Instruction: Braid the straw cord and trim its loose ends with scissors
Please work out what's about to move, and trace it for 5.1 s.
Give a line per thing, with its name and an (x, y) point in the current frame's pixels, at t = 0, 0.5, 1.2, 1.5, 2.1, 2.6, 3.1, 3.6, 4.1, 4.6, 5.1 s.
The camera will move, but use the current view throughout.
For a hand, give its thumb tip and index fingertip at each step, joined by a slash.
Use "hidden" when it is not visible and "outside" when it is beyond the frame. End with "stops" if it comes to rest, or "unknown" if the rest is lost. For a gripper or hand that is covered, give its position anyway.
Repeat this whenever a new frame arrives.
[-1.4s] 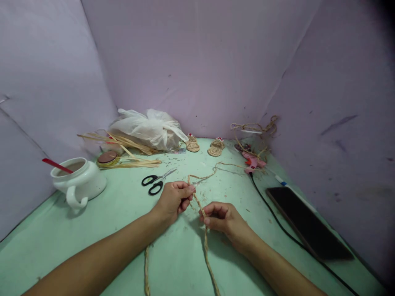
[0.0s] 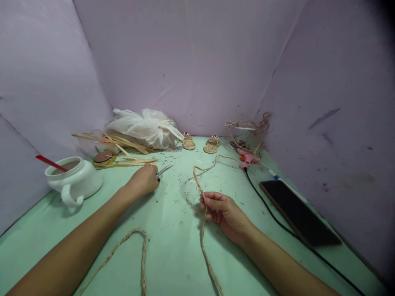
black-handled scissors: (159, 174) (157, 172) (194, 199) (192, 197) (192, 195) (185, 183) (195, 194) (193, 197) (191, 192) (189, 190) (192, 195)
braided straw cord: (205, 206) (206, 205) (211, 203) (211, 201) (210, 197) (209, 194) (211, 196) (213, 198) (214, 194) (209, 196) (210, 198)
left hand: (158, 179)/(156, 174) (149, 178)/(153, 172) (187, 209)/(195, 194) (184, 208)/(193, 189) (180, 202)/(193, 189) (180, 194)/(190, 187) (185, 206)/(195, 185) (179, 206)/(192, 188) (179, 203)/(193, 190) (179, 199)/(188, 182) (182, 204)/(194, 185)
right hand: (203, 200)/(204, 198) (204, 198)/(204, 197) (208, 193)/(207, 192) (205, 197)/(204, 193) (206, 193)/(204, 191) (206, 193)/(205, 192) (207, 195)/(208, 192) (209, 194)/(212, 196) (208, 192)/(211, 193) (204, 194)/(204, 195) (209, 192)/(209, 189)

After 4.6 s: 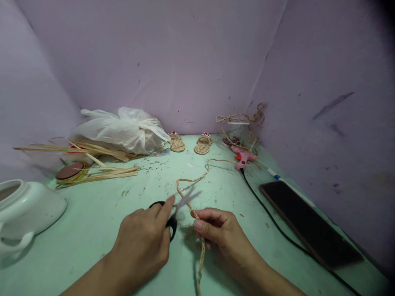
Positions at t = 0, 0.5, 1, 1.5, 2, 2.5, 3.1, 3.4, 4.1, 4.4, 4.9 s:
black-handled scissors: (176, 209) (179, 217) (180, 214) (164, 196) (158, 199) (165, 204) (179, 215) (179, 219) (178, 219) (178, 220) (175, 207)
braided straw cord: (199, 222) (201, 223) (198, 221) (196, 225) (179, 239) (182, 240) (203, 218) (205, 216) (205, 216) (204, 217) (202, 218)
left hand: (162, 224)/(173, 199) (166, 232)/(181, 203) (165, 230)/(181, 212) (172, 214)/(170, 197) (169, 212)/(165, 196) (175, 227)/(174, 203) (165, 235)/(179, 216) (162, 233)/(178, 211) (157, 232)/(179, 212) (155, 236)/(180, 215) (169, 228)/(178, 211)
right hand: (192, 222)/(193, 218) (198, 216)/(200, 209) (197, 216)/(197, 216) (194, 220)/(195, 213) (178, 252)/(183, 240) (184, 236)/(169, 246) (199, 210)/(201, 212) (202, 215)/(202, 211) (200, 215)/(203, 213) (200, 214)/(203, 212) (199, 213)/(201, 207)

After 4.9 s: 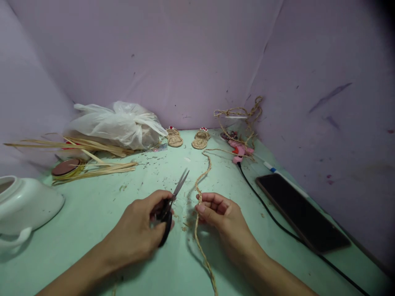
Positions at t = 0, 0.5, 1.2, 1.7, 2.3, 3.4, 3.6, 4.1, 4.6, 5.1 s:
black-handled scissors: (172, 200) (181, 212) (180, 212) (181, 212) (175, 209) (173, 202) (166, 199) (185, 222) (177, 207) (181, 218)
braided straw cord: (199, 210) (193, 218) (192, 220) (192, 219) (197, 214) (200, 213) (196, 213) (196, 216) (201, 214) (202, 219)
left hand: (167, 220)/(176, 204) (197, 232)/(185, 213) (191, 235)/(186, 211) (191, 236)/(186, 212) (162, 229)/(175, 210) (160, 217)/(178, 204) (176, 215)/(173, 203) (196, 246)/(192, 230) (163, 226)/(178, 204) (162, 236)/(189, 212)
right hand: (196, 205)/(198, 200) (191, 211)/(199, 207) (193, 209)/(194, 211) (195, 209)/(195, 204) (195, 206)/(198, 204) (197, 206)/(201, 200) (193, 211)/(198, 206) (198, 204)/(195, 202) (195, 212)/(198, 219) (200, 232)/(203, 227)

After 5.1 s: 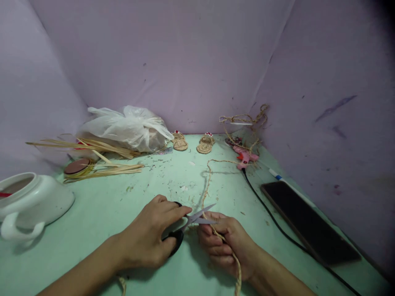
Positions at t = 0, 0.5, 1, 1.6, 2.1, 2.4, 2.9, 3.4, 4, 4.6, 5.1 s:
black-handled scissors: (187, 220) (185, 219) (182, 210) (169, 192) (172, 189) (169, 186) (168, 186) (186, 210) stops
braided straw cord: (208, 223) (209, 224) (206, 220) (183, 230) (181, 235) (183, 227) (186, 225) (207, 217) (204, 221) (203, 223) (203, 218)
left hand: (168, 237)/(195, 215) (166, 232)/(191, 215) (172, 224)/(186, 218) (182, 207)/(175, 190) (177, 205)/(174, 190) (176, 201)/(173, 187) (179, 199)/(173, 187) (174, 231)/(188, 207) (177, 230)/(187, 203) (173, 234)/(187, 207) (173, 228)/(188, 224)
right hand: (205, 235)/(209, 231) (203, 233)/(206, 226) (200, 221)/(209, 228) (186, 229)/(186, 243) (181, 252)/(175, 253) (182, 235)/(183, 246) (186, 231)/(185, 237) (203, 208)/(197, 203) (200, 211)/(192, 212) (199, 214)/(191, 215) (199, 212)/(193, 207)

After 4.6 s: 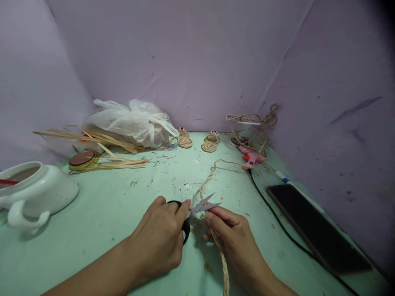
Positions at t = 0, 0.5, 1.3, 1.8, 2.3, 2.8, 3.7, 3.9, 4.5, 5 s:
black-handled scissors: (191, 211) (190, 209) (194, 215) (203, 236) (191, 206) (181, 199) (190, 208) (190, 209) (188, 212) (175, 189)
braided straw cord: (209, 222) (208, 218) (197, 221) (210, 218) (212, 214) (210, 211) (209, 211) (208, 213) (207, 213) (204, 213)
left hand: (177, 231)/(192, 205) (177, 225)/(193, 222) (198, 235)/(191, 216) (201, 260)/(199, 236) (185, 224)/(192, 204) (175, 211)/(179, 203) (175, 221)/(192, 198) (174, 222)/(193, 201) (166, 226)/(191, 208) (173, 203)/(179, 191)
right hand: (205, 213)/(196, 213) (205, 210)/(198, 205) (199, 221)/(194, 212) (213, 204)/(210, 198) (209, 211)/(213, 215) (210, 212)/(206, 211) (211, 215)/(205, 208) (210, 216)/(204, 209) (209, 216)/(204, 218) (203, 214)/(201, 212)

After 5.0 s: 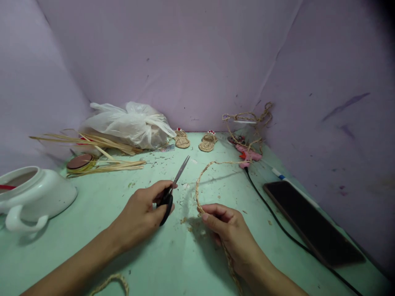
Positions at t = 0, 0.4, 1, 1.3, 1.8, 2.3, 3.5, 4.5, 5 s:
black-handled scissors: (172, 188) (175, 194) (186, 208) (186, 210) (184, 213) (175, 190) (194, 215) (191, 210) (190, 210)
braided straw cord: (201, 211) (200, 212) (203, 214) (203, 213) (202, 215) (201, 214) (202, 224) (205, 218) (205, 218)
left hand: (170, 203)/(176, 191) (180, 209)/(182, 196) (169, 223)/(187, 197) (170, 226)/(189, 202) (164, 226)/(188, 212) (181, 209)/(180, 196) (198, 235)/(197, 215) (179, 229)/(192, 209) (175, 226)/(191, 201)
right hand: (200, 212)/(198, 211) (198, 213)/(196, 210) (200, 217)/(201, 213) (200, 216)/(201, 211) (200, 218)/(201, 217) (197, 218)/(199, 214) (202, 211)/(203, 220) (204, 207)/(206, 208) (203, 212)/(198, 207)

